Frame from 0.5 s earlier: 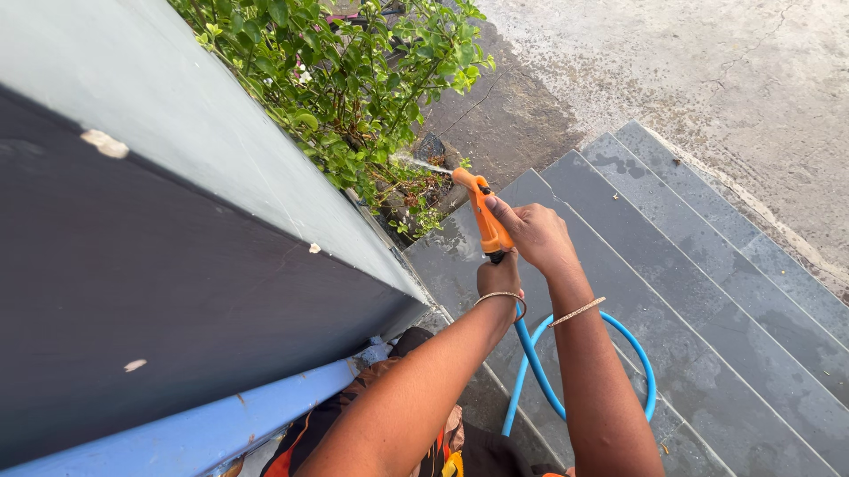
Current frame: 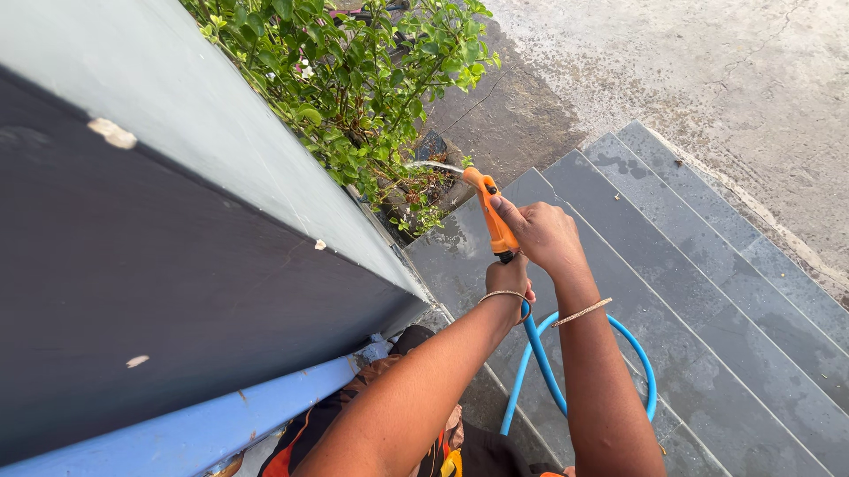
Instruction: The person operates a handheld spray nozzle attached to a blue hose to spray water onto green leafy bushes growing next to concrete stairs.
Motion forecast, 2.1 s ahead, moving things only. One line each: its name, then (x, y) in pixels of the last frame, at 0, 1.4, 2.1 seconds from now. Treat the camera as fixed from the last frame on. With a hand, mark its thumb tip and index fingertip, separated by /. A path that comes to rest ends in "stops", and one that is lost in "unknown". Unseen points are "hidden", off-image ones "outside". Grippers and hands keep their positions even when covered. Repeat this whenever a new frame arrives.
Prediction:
orange spray nozzle: (492, 212) (413, 149) (423, 132)
blue garden hose: (541, 358) (506, 297) (502, 293)
left hand: (525, 248)/(527, 275) (454, 170)/(460, 181) (457, 151)/(460, 162)
right hand: (492, 201)/(512, 240) (452, 193)/(453, 202) (475, 189)/(471, 190)

